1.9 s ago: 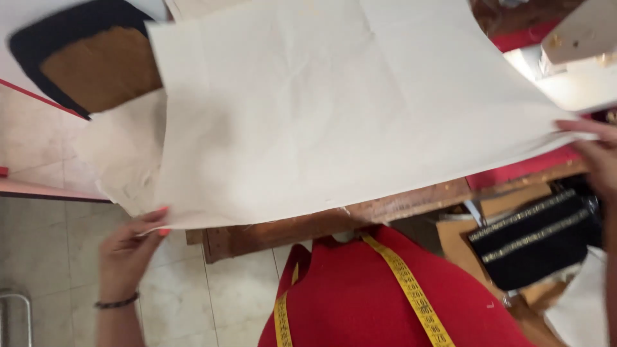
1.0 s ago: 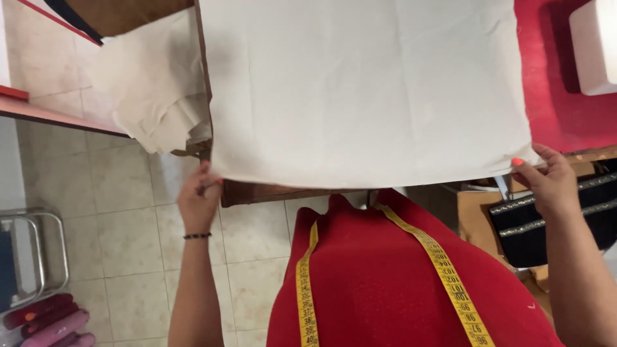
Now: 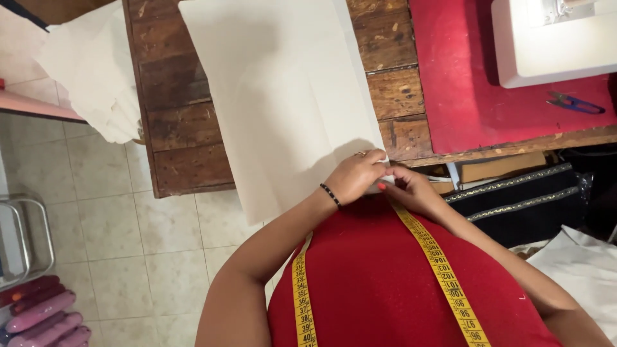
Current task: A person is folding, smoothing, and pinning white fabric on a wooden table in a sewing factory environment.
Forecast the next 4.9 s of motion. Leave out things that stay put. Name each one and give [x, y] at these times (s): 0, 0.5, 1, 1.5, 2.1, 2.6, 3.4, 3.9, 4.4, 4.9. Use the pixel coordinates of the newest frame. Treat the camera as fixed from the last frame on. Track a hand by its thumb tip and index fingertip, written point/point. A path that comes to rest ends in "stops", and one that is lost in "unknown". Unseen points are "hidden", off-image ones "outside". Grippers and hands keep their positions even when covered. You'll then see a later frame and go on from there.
white rectangular fabric sheet: [287, 96] [289, 92] [298, 93] [292, 85] [287, 80] [283, 89] [283, 89] [285, 78] [295, 77] [287, 77]
left hand: [387, 181]/[378, 176] [281, 130]/[277, 118] [218, 52]/[219, 61] [194, 13]/[202, 27] [207, 25]/[199, 28] [208, 39]/[204, 44] [206, 41]/[207, 49] [218, 30]/[192, 1] [322, 115]/[311, 76] [320, 121]/[311, 83]
right hand: [383, 189]/[381, 179] [384, 156]/[381, 160] [350, 47]/[358, 44] [340, 36]/[351, 36] [364, 24]/[364, 14] [338, 57]/[350, 45] [347, 50]/[355, 57] [346, 42]/[353, 48] [367, 44]/[376, 49] [368, 137]/[382, 129]

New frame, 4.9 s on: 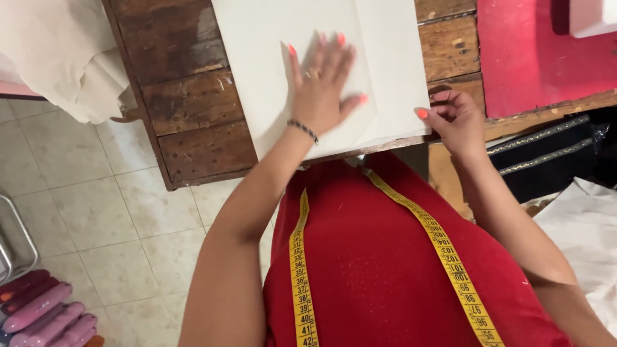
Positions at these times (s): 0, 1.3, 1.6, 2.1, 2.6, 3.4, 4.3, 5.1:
white rectangular fabric sheet: [323, 39] [309, 33] [330, 54] [329, 56] [331, 54] [307, 59] [326, 61] [328, 68]
left hand: [368, 94]/[354, 45] [351, 177]/[364, 164] [292, 185]/[299, 176] [221, 141]/[235, 130] [213, 156]/[204, 152] [201, 158]/[205, 160] [277, 18]/outside outside
right hand: [421, 110]/[436, 99] [387, 98]/[382, 105] [430, 42]/[433, 47] [405, 129]/[405, 134] [307, 118]/[303, 114] outside [243, 37]/outside outside

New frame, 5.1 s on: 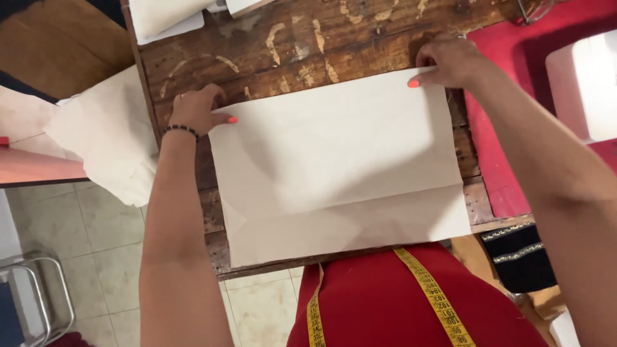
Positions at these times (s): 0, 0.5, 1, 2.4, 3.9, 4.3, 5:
white rectangular fabric sheet: [337, 166] [307, 75] [331, 155] [345, 150] [328, 150] [325, 144] [307, 153]
left hand: [231, 115]/[220, 99] [145, 205]/[147, 208] [241, 257]/[251, 249] [247, 126]/[205, 112] [213, 150]/[197, 140] [220, 123]/[205, 124] [198, 129]/[203, 114]
right hand: [411, 81]/[424, 66] [527, 104]/[516, 97] [453, 208]/[451, 209] [369, 186]/[381, 145] [378, 111]/[407, 68] [246, 146]/[234, 119] [241, 146]/[230, 122]

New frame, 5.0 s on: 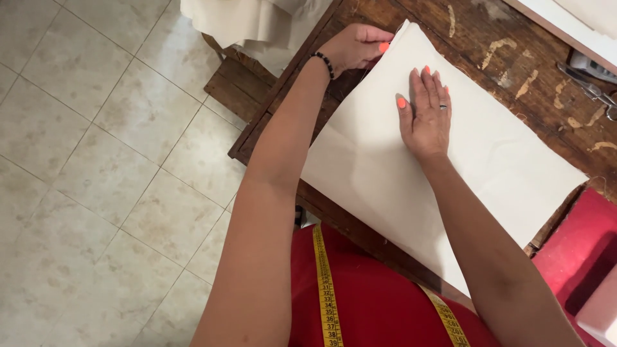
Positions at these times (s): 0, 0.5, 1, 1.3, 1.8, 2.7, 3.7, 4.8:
white rectangular fabric sheet: [443, 162] [441, 160] [443, 159] [445, 159] [446, 159] [453, 174] [582, 157] [440, 195]
left hand: [387, 47]/[398, 40] [379, 48]/[391, 27] [397, 46]/[404, 26] [409, 44]/[417, 18] [399, 31]/[407, 25] [411, 71]/[408, 36] [386, 93]/[394, 99] [383, 231]/[391, 194]
right hand: [402, 100]/[415, 73] [401, 100]/[414, 72] [400, 101]/[413, 74] [400, 100]/[413, 74] [400, 100]/[414, 74] [532, 158]/[563, 144] unknown

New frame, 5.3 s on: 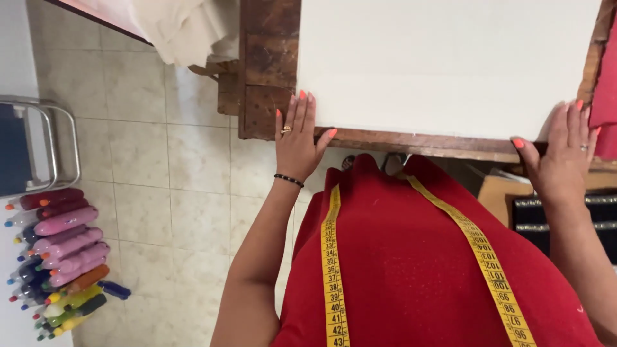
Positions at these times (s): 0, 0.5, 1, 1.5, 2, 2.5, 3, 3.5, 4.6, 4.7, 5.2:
white rectangular fabric sheet: [442, 48] [441, 43] [418, 33] [402, 17] [411, 25] [411, 24] [413, 21] [414, 17] [418, 29] [420, 23] [222, 10]
left hand: [333, 130]/[312, 97] [310, 123]/[325, 113] [307, 138]/[322, 125] [438, 155]/[451, 135] [457, 151]/[469, 136] [437, 120]/[448, 86] [445, 120]/[450, 82] [444, 119]/[450, 81] [395, 158]/[368, 85] [391, 176]/[360, 94] [251, 112]/[240, 102]
right hand: [519, 141]/[563, 106] [525, 137]/[522, 125] [547, 81]/[529, 78] [527, 33]/[525, 12] [483, 115]/[496, 102] [471, 124]/[485, 111] [477, 92]/[499, 69] [473, 79]/[489, 73] [450, 5]/[473, 11] outside/[469, 9] unknown

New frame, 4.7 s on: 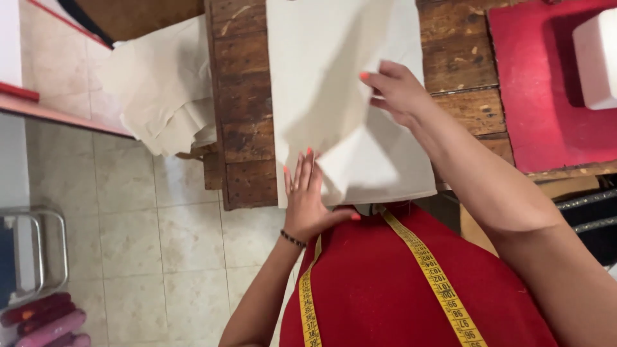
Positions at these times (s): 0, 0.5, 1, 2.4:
white rectangular fabric sheet: [349, 96] [196, 112] [335, 56] [382, 77]
left hand: [356, 218]/[318, 154] [229, 185]/[218, 179] [236, 160]/[250, 137] [351, 191]/[345, 167]

